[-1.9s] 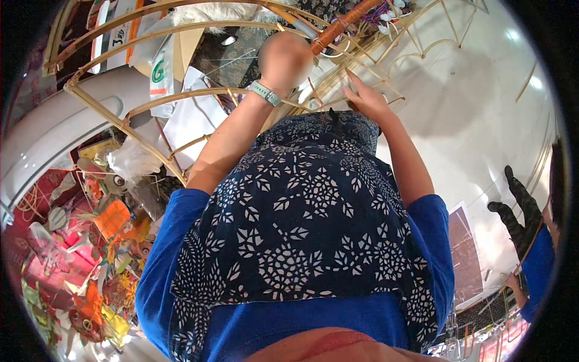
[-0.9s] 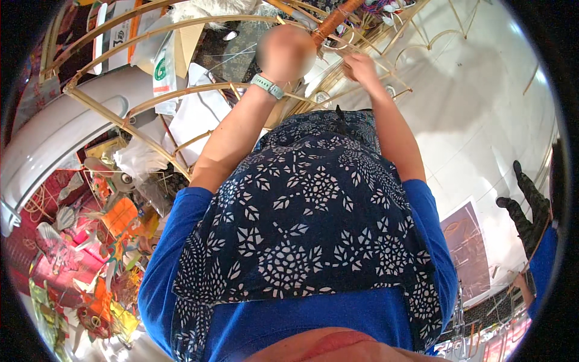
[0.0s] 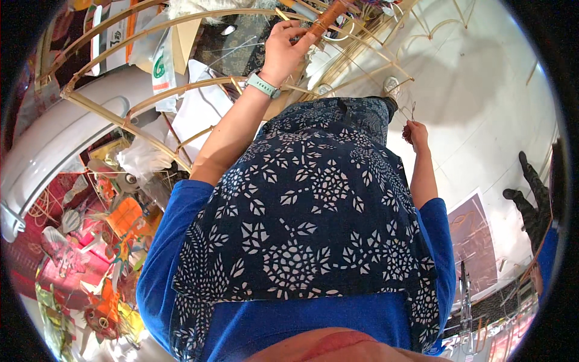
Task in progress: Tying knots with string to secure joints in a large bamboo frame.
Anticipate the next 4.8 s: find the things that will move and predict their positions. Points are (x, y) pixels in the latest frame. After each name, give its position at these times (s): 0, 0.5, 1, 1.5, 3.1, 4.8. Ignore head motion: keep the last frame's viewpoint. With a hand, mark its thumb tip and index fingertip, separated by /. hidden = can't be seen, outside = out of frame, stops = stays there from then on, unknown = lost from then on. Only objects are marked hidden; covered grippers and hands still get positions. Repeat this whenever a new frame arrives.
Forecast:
bundle of brown string: (407, 134) (400, 133) (403, 140) (452, 172) (449, 288) hidden
left hand: (314, 39)/(307, 30) (312, 35)/(307, 33) (313, 35)/(307, 30) (315, 35)/(309, 29) (322, 41)/(313, 34) (315, 27)/(314, 30)
right hand: (408, 121)/(405, 127) (401, 119)/(398, 126) (403, 126)/(401, 132) (461, 154)/(456, 162) (440, 301)/(445, 279) unknown

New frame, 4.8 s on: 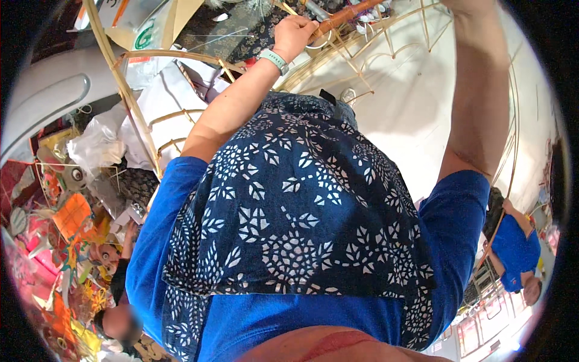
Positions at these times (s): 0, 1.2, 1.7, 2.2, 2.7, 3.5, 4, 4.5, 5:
bundle of brown string: hidden (290, 3) (297, 16) (290, 17) (289, 24) (402, 207) (377, 157) (325, 81) (322, 73)
left hand: (317, 24)/(313, 27) (316, 30)/(313, 32) (314, 33)/(312, 33) (307, 37)/(305, 34) (309, 38)/(308, 34) (302, 37)/(300, 39) (299, 35)/(296, 39) (294, 34)/(292, 40) (298, 35)/(298, 37)

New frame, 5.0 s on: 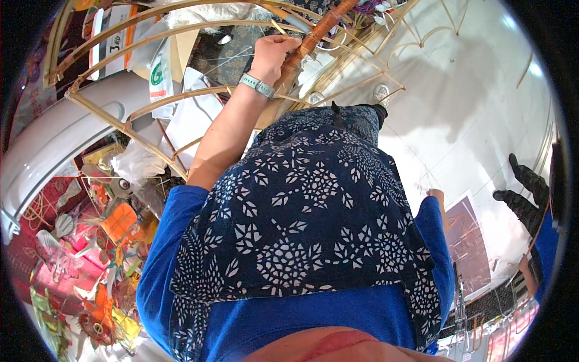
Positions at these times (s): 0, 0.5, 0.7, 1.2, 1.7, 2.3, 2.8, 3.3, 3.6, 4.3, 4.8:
bundle of brown string: (336, 72) (332, 64) (328, 64) (334, 57) (335, 62) (352, 79) (340, 59) (341, 57) (341, 56) (337, 48) (322, 22)
left hand: (299, 41)/(300, 43) (296, 38)/(297, 40) (299, 38)/(300, 39) (302, 36)/(306, 39) (309, 41)/(309, 46) (313, 53)/(307, 46) (309, 49)/(300, 41) (305, 47)/(296, 40) (309, 47)/(298, 40) (313, 49)/(304, 41) (323, 42)/(312, 36)
right hand: (426, 179)/(424, 182) (324, 50)/(319, 39) (320, 41)/(314, 35) (320, 36)/(318, 34) (314, 44)/(313, 42) (334, 61)/(331, 58) (324, 58)/(321, 55) (306, 47)/(305, 43) (327, 57)/(322, 54) (325, 48)/(324, 46) (314, 33)/(320, 35)

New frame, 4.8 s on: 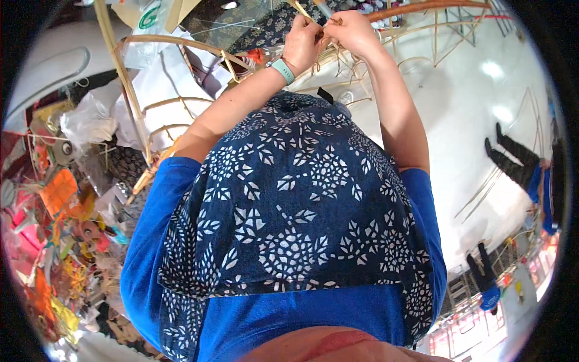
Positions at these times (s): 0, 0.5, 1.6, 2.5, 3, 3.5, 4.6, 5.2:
bundle of brown string: (337, 23) hidden hidden (302, 11) (295, 18) (294, 20) (345, 113) (359, 137)
left hand: (329, 39)/(321, 31) (319, 25)/(315, 26) (308, 32)/(304, 31) (314, 38)/(311, 35) (311, 39)/(307, 35) (313, 39)/(310, 37) (314, 27)/(311, 32) (311, 31)/(310, 34)
right hand: (327, 29)/(330, 32) (315, 19)/(324, 22) (298, 14)/(300, 6) (304, 18)/(299, 3) (298, 13)/(299, 13) (302, 18)/(299, 15) (347, 113)/(345, 109) (302, 58)/(304, 48)

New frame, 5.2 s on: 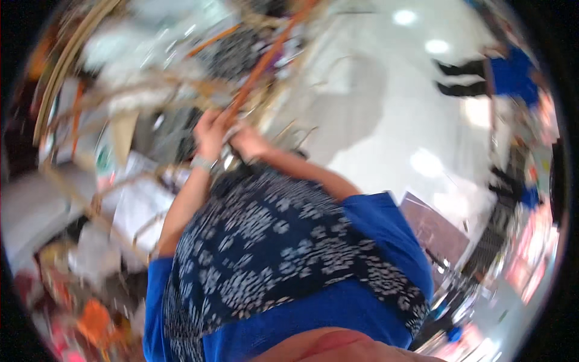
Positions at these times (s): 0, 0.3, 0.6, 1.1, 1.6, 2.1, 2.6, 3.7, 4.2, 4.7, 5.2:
bundle of brown string: (324, 170) (335, 175) (344, 179) (371, 203) (282, 148) (239, 129) (245, 126) (261, 139) (258, 137) (247, 135) hidden
left hand: (226, 114)/(227, 116) (226, 110)/(223, 116) (224, 109)/(221, 113) (229, 112)/(230, 114) (230, 109)/(229, 114) (227, 108)/(226, 113) (227, 110)/(226, 113) (237, 121)/(230, 114) (239, 121)/(229, 112) (238, 119)/(236, 112) (237, 99)/(234, 94)
right hand: (235, 138)/(232, 127) (250, 125)/(252, 127) (344, 178)/(348, 176) (370, 188)/(366, 198) (280, 133)/(275, 126) (238, 118)/(230, 113) (235, 111)/(232, 113) (249, 121)/(248, 125) (243, 116)/(246, 120) (240, 122)/(242, 121) (253, 110)/(259, 95)

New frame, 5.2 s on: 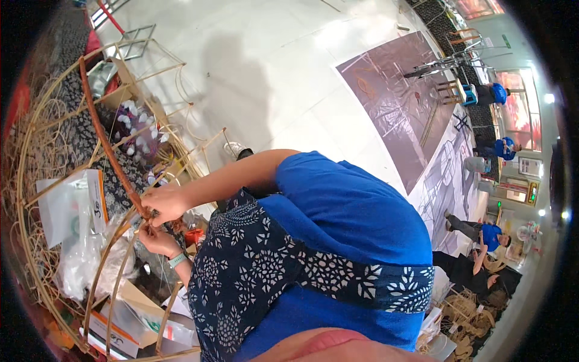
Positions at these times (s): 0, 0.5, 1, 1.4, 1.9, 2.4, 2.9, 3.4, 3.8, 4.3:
bundle of brown string: hidden hidden hidden hidden (155, 229) (152, 230) (147, 235) stops
left hand: (150, 221)/(145, 221) (144, 225)/(142, 229) (143, 227)/(141, 231) (148, 227)/(138, 231) (156, 226)/(145, 229) (157, 226)/(150, 229) (159, 230)/(157, 233) stops
right hand: (158, 220)/(150, 206) (217, 190)/(212, 193) (139, 226)/(127, 212) (143, 239)/(138, 232) (149, 231)/(145, 228) (141, 218)/(136, 215) (158, 220)/(152, 219) (149, 219)/(146, 226) (154, 215)/(151, 215) (152, 219)/(150, 224)

